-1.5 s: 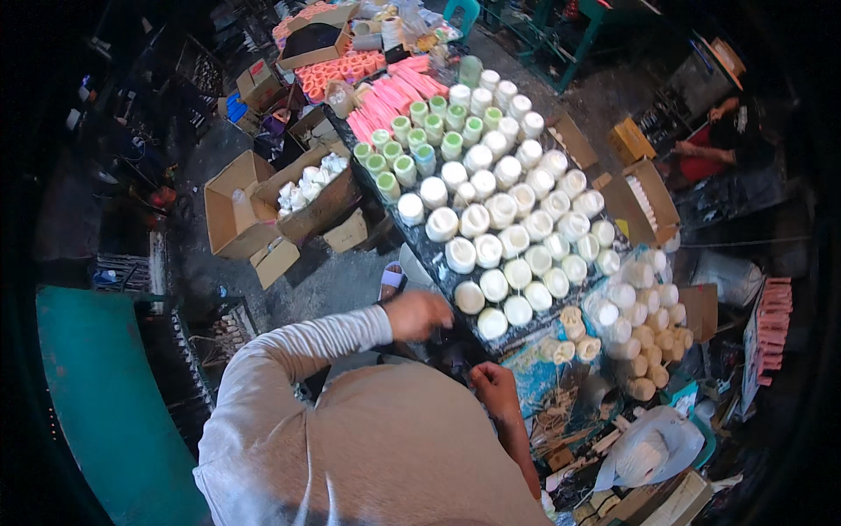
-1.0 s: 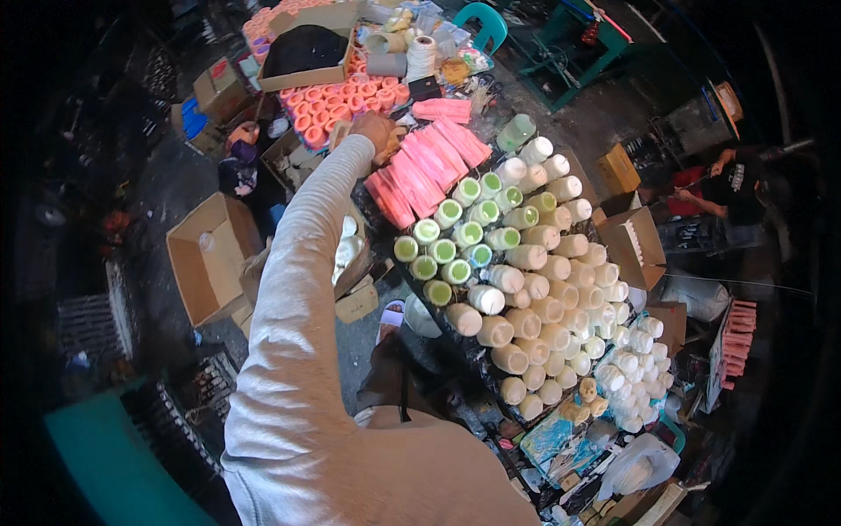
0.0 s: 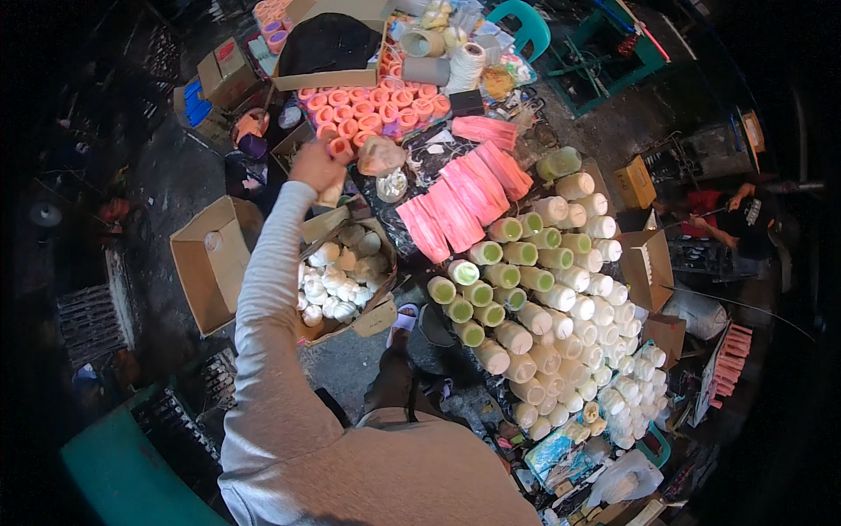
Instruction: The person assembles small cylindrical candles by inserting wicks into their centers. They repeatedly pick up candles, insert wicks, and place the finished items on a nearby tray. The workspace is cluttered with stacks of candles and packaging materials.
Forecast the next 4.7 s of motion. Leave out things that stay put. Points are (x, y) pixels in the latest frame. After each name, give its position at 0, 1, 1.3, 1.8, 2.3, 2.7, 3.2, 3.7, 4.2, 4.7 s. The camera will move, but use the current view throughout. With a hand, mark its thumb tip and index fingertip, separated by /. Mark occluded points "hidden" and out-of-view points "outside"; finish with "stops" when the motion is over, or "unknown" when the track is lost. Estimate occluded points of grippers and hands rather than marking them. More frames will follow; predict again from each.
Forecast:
small cream candle mold: (332, 191) (370, 157) (367, 153) (400, 176) (373, 167) (365, 163) (369, 220) (337, 220) (359, 202) (430, 399)
large tan rubber mold: (381, 156) (389, 128) (407, 131) (432, 113) (409, 108) (421, 145) (435, 148) stops
clear cup of wicks: (390, 187) (390, 187) (390, 187) (390, 187) (390, 187) (390, 187) (394, 183) (369, 188) (400, 166) (403, 171)
left hand: (340, 154)/(331, 141) (368, 121)/(377, 105) (377, 122)/(394, 123) (408, 131)/(415, 120) (386, 126)/(395, 116) (384, 139)/(385, 123) (393, 206)/(390, 166) (362, 204)/(364, 164) (391, 178)/(368, 135) (432, 364)/(438, 378)

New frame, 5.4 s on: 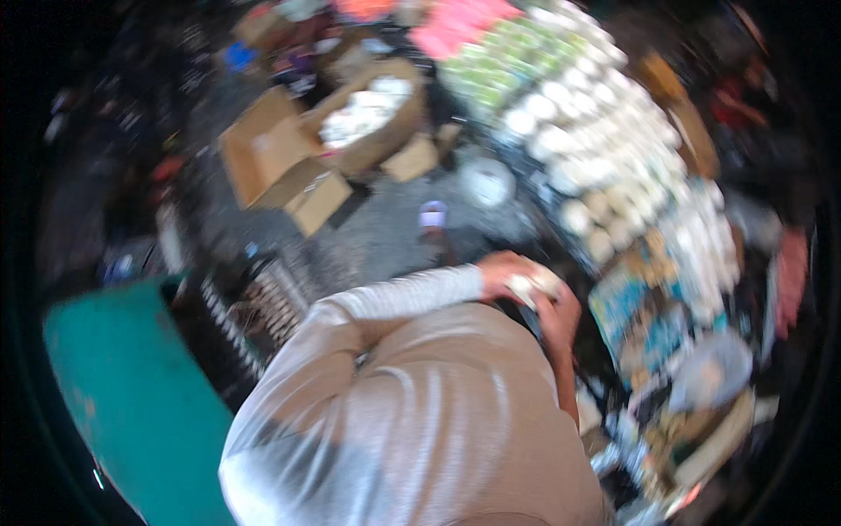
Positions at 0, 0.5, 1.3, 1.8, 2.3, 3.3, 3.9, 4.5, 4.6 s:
small cream candle mold: (534, 285) (499, 283) (499, 271) (494, 317) (511, 322) (542, 281) (552, 285) (535, 284) (535, 284)
left hand: (535, 283)/(540, 280) (492, 286)/(499, 281) (498, 263)/(506, 256) (477, 320)/(522, 316) (505, 317)/(523, 319) (565, 230)/(572, 288) (554, 303)/(580, 278) (531, 288)/(559, 270) (530, 286)/(559, 270)
right hand: (532, 290)/(538, 278) (497, 292)/(515, 288) (496, 284)/(498, 273) (512, 324)/(509, 313) (524, 323)/(514, 326) (549, 364)/(560, 346) (558, 352)/(570, 339) (537, 351)/(556, 341) (535, 349)/(554, 338)

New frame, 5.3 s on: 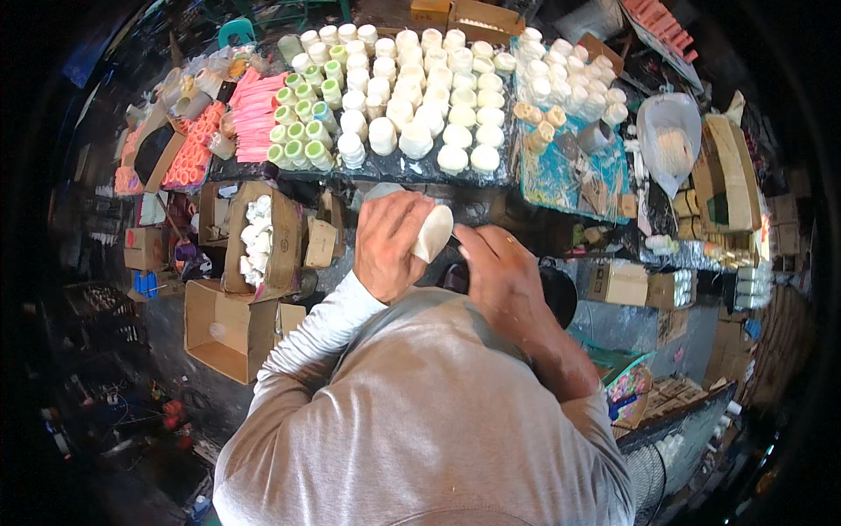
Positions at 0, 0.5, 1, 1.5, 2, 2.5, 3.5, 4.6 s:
small cream candle mold: (432, 233) (435, 237) (469, 275) (463, 238) (444, 251) (404, 275) (433, 258) (522, 220)
thin metal wick needle: (459, 242) (460, 246) hidden hidden hidden hidden (439, 233) (521, 193)
left hand: (424, 237)/(433, 203) (423, 252)/(446, 217) (465, 264)/(486, 234) (476, 279)/(476, 227) (448, 278)/(441, 224) (409, 295)/(396, 260) (433, 239)/(439, 239) (517, 197)/(513, 197)
right hand: (469, 264)/(464, 241) (468, 259)/(470, 244) (486, 237)/(466, 227) (495, 242)/(471, 227) (458, 257)/(455, 246) (420, 273)/(419, 268) (445, 222)/(442, 227) (530, 192)/(529, 192)

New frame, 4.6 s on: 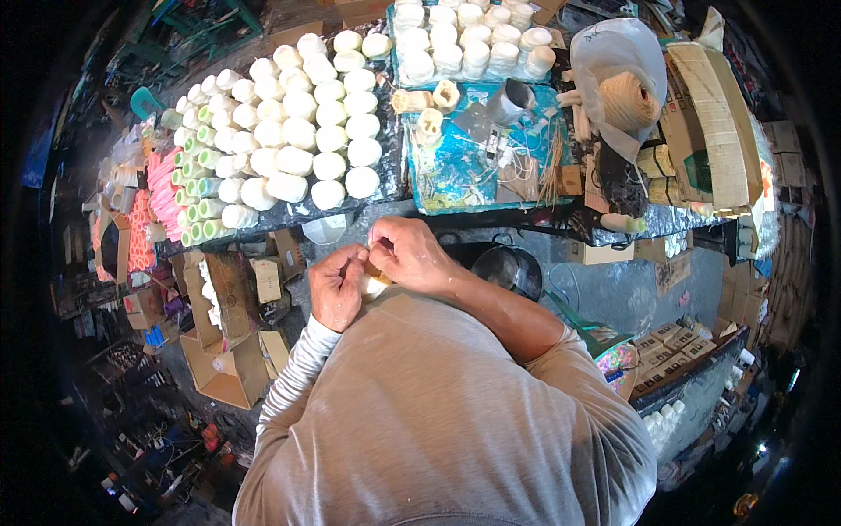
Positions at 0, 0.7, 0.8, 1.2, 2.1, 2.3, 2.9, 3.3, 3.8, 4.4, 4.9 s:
small cream candle mold: (374, 280) (363, 278) (368, 277) (398, 259) (366, 273) (367, 271) (359, 263) (366, 267) (358, 281) (349, 291) (342, 285)
thin metal wick needle: (367, 250) (385, 231) (387, 229) (398, 218) (367, 225) (366, 227) hidden hidden hidden (349, 247) (337, 244)
white wick string: hidden (478, 188) (475, 179) (407, 189) (371, 201) (369, 203) (368, 210) (371, 214) (368, 218) hidden hidden
left hand: (361, 256)/(363, 253) (350, 252)/(352, 254) (355, 249)/(358, 250) (400, 226)/(402, 220) (363, 233)/(370, 233) (359, 237)/(364, 234) (347, 227)/(350, 223) (360, 229)/(365, 228) (353, 242)/(360, 241) (340, 256)/(356, 258) (331, 250)/(340, 252)
right hand: (371, 249)/(376, 246) (479, 180)/(480, 179) (470, 174)/(470, 175) (410, 202)/(403, 202) (373, 226)/(376, 224) (376, 224)/(378, 223) (487, 170)/(491, 167) (384, 193)/(372, 193) (416, 169)/(390, 176) (359, 246)/(358, 243) (347, 250)/(349, 249)

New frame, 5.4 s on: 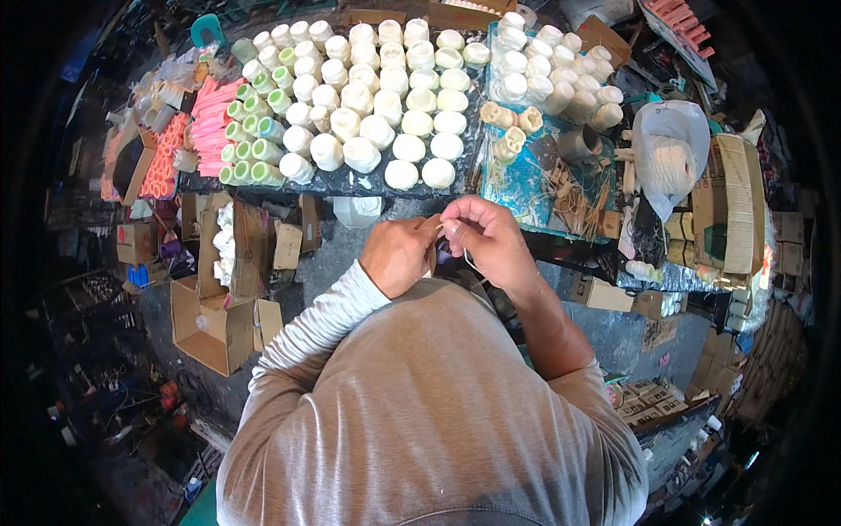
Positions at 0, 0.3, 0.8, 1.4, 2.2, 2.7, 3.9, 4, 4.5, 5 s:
small cream candle mold: (430, 260) (415, 260) (382, 234) (346, 205) (277, 191) (279, 183) (288, 180) (278, 196) (321, 220) (343, 188)
thin metal wick needle: (440, 226) (432, 216) (425, 210) (414, 219) (399, 231) (412, 240) hidden hidden hidden hidden
white wick string: (472, 264) (464, 249) (452, 226) (402, 217) (331, 206) (333, 205) (328, 212) (320, 244) (349, 231) (376, 219)
left hand: (430, 241)/(438, 227) (416, 242)/(422, 226) (402, 222)/(403, 212) (308, 175)/(326, 168) (253, 176)/(263, 162) (255, 165)/(270, 152) (289, 163)/(281, 142) (293, 178)/(275, 144) (352, 227)/(334, 168) (332, 160)/(348, 151)
right hand: (446, 223)/(438, 216) (442, 223)/(438, 217) (455, 193)/(449, 197) (379, 225)/(372, 222) (417, 240)/(415, 247) (436, 256)/(436, 262) (318, 269)/(310, 265) (329, 215)/(330, 206) (330, 196)/(336, 191) (411, 204)/(414, 209)

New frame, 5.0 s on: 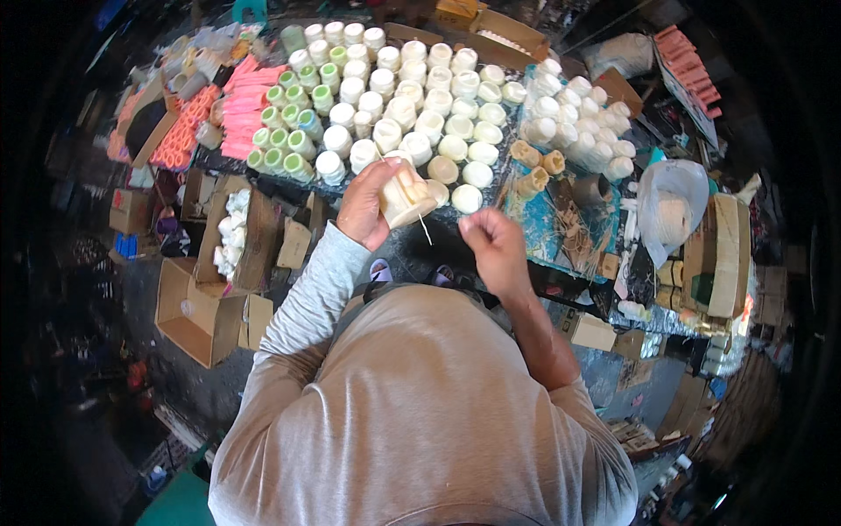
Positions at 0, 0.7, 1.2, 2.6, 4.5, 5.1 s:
small cream candle mold: (406, 196) (542, 254) (536, 201) (554, 186) hidden hidden
bunch of long pink molds: (255, 83) (255, 83) (255, 83) (255, 83) (259, 76) (253, 101)
left hand: (395, 166)/(408, 161) (528, 269)/(549, 235) (507, 166)/(499, 152) (449, 263)/(446, 279) (269, 134)/(253, 130) (265, 129)/(242, 115)
right hand: (460, 223)/(460, 228) (543, 255)/(537, 255) (533, 208)/(530, 214) (465, 203)/(461, 206) (272, 75)/(270, 61) (258, 107)/(260, 92)

